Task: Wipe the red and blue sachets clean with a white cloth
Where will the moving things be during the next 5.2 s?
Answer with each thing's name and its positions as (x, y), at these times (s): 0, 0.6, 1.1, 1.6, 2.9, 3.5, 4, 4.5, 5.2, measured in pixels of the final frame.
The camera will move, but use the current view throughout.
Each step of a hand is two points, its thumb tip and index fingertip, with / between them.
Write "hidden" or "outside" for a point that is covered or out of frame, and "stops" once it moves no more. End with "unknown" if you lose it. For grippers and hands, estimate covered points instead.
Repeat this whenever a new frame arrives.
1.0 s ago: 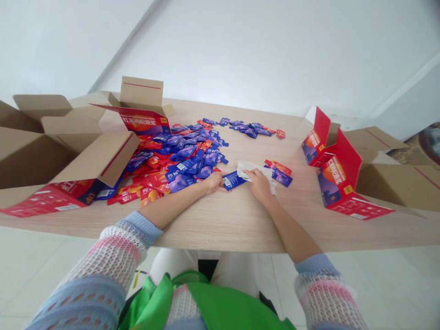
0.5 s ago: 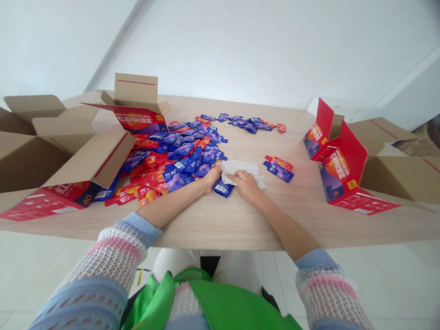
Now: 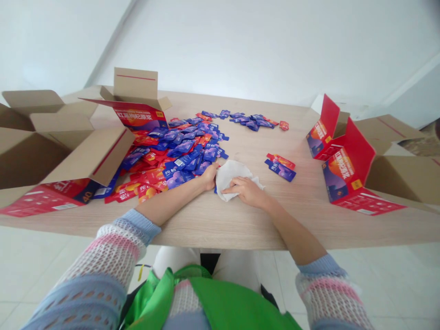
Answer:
white cloth: (234, 177) (238, 175) (253, 168) (232, 176) (237, 177) (248, 169) (242, 172) (245, 173) hidden
blue sachet: (217, 186) (222, 186) (228, 180) (223, 189) (227, 191) (231, 183) (231, 187) (232, 182) (229, 179)
left hand: (220, 164)/(224, 168) (225, 166)/(233, 170) (226, 181)/(234, 171) (229, 174)/(234, 172) (228, 179)/(232, 179) (228, 173)/(234, 175) (228, 169)/(233, 173) (229, 180)/(233, 173) (231, 178)/(232, 174)
right hand: (237, 191)/(222, 192) (244, 187)/(228, 187) (258, 175)/(246, 168) (237, 185)/(224, 184) (238, 186)/(223, 181) (253, 177)/(240, 170) (241, 184)/(228, 176) (245, 181)/(235, 170) unknown

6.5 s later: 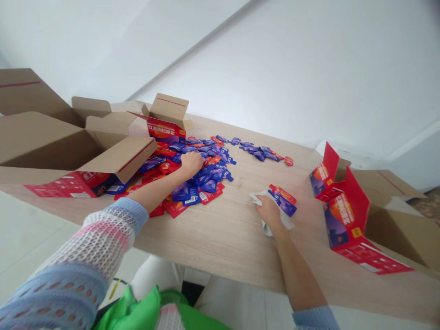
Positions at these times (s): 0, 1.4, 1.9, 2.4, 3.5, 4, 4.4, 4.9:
white cloth: (269, 209) (298, 197) (274, 199) (249, 203) (259, 197) (250, 199) (267, 205) (251, 202)
blue sachet: (284, 204) (260, 214) (250, 211) (241, 212) (243, 199) (238, 200) (244, 200) (238, 200)
left hand: (206, 160)/(199, 161) (257, 205)/(263, 205) (250, 213)/(251, 198) (232, 209)/(237, 201) (236, 218)/(239, 215) (234, 221)/(234, 223) (233, 221)/(233, 221) (231, 221)/(231, 219)
right hand: (256, 203)/(253, 197) (306, 193)/(308, 187) (278, 193)/(278, 187) (243, 203)/(242, 196) (256, 197)/(253, 188) (244, 197)/(244, 193) (264, 194)/(267, 196) (244, 195)/(245, 192)

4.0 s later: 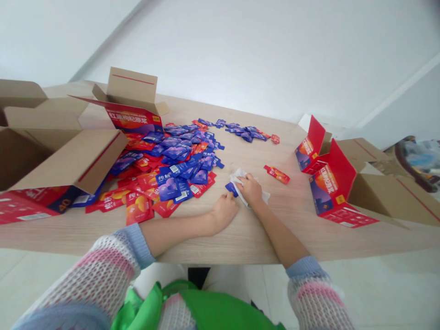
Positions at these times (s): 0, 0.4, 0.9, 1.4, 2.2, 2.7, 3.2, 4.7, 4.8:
white cloth: (243, 184) (260, 187) (245, 187) (237, 193) (247, 185) (247, 184) (260, 179) (232, 191) (233, 190)
blue sachet: (232, 188) (239, 186) (232, 188) (235, 177) (232, 185) (233, 183) (231, 181) (232, 176) (233, 176)
right hand: (237, 183)/(237, 178) (257, 177)/(259, 178) (237, 181)/(238, 178) (229, 191)/(235, 194) (242, 183)/(242, 179) (241, 179)/(243, 176) (255, 175)/(255, 168) (227, 189)/(228, 188) (225, 187)/(229, 189)

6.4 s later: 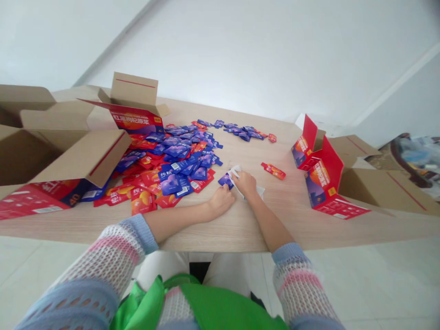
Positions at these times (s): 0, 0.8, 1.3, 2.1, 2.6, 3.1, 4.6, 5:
white cloth: (240, 180) (242, 182) (244, 186) (246, 181) (236, 187) (257, 183) (253, 185) (254, 181)
blue sachet: (226, 182) (224, 181) (224, 179) (227, 174) (226, 188) (235, 184) (235, 184) (233, 182)
left hand: (226, 199)/(226, 200) (221, 201)/(221, 202) (222, 201)/(221, 201) (221, 182)/(221, 171) (225, 185)/(232, 180) (224, 174)/(233, 180) (226, 186)/(233, 178) (226, 186)/(233, 177)
right hand: (232, 174)/(235, 175) (237, 176)/(238, 175) (237, 180)/(240, 179) (242, 174)/(243, 175) (228, 181)/(228, 177) (251, 173)/(252, 174) (244, 176)/(247, 178) (249, 168)/(249, 172)

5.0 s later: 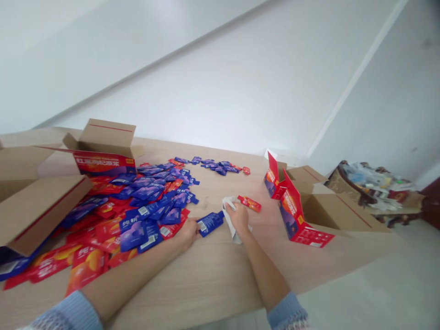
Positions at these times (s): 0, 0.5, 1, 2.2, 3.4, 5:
white cloth: (232, 218) (214, 219) (213, 222) (209, 229) (205, 234) (216, 233)
blue sachet: (210, 223) (200, 225) (201, 225) (198, 229) (208, 217) (199, 235)
left hand: (203, 229)/(210, 217) (199, 220)/(204, 218) (202, 224)/(206, 217) (197, 227)/(203, 217) (197, 218)/(202, 220) (201, 229)/(205, 229)
right hand: (226, 205)/(227, 209) (205, 220)/(204, 219) (205, 217)/(207, 218) (201, 230)/(197, 226) (195, 240)/(189, 236) (209, 220)/(210, 218)

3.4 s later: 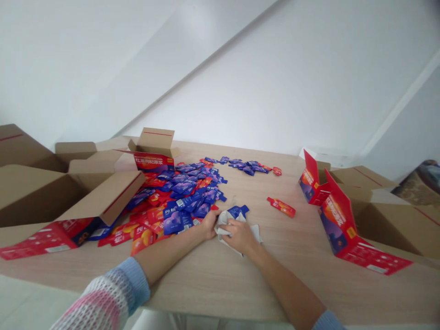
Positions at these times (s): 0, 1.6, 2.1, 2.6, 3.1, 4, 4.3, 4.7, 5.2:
white cloth: (232, 230) (244, 231) (262, 221) (234, 230) (246, 220) (235, 216) (245, 213) (253, 216) (229, 229)
blue sachet: (236, 214) (227, 230) (234, 225) (225, 230) (231, 226) (227, 231) (232, 228) (235, 226) (235, 225)
left hand: (225, 214)/(230, 215) (229, 225)/(233, 225) (227, 223)/(233, 225) (228, 222)/(233, 222) (228, 225)/(235, 222) (230, 224)/(232, 224) (230, 225)/(234, 223) (230, 225)/(236, 223) unknown
right hand: (223, 234)/(218, 229) (237, 216)/(238, 216) (260, 208)/(264, 211) (227, 227)/(224, 218) (236, 215)/(240, 213) (224, 227)/(224, 217) (234, 215)/(235, 212) (249, 206)/(249, 210) (221, 232)/(222, 217)

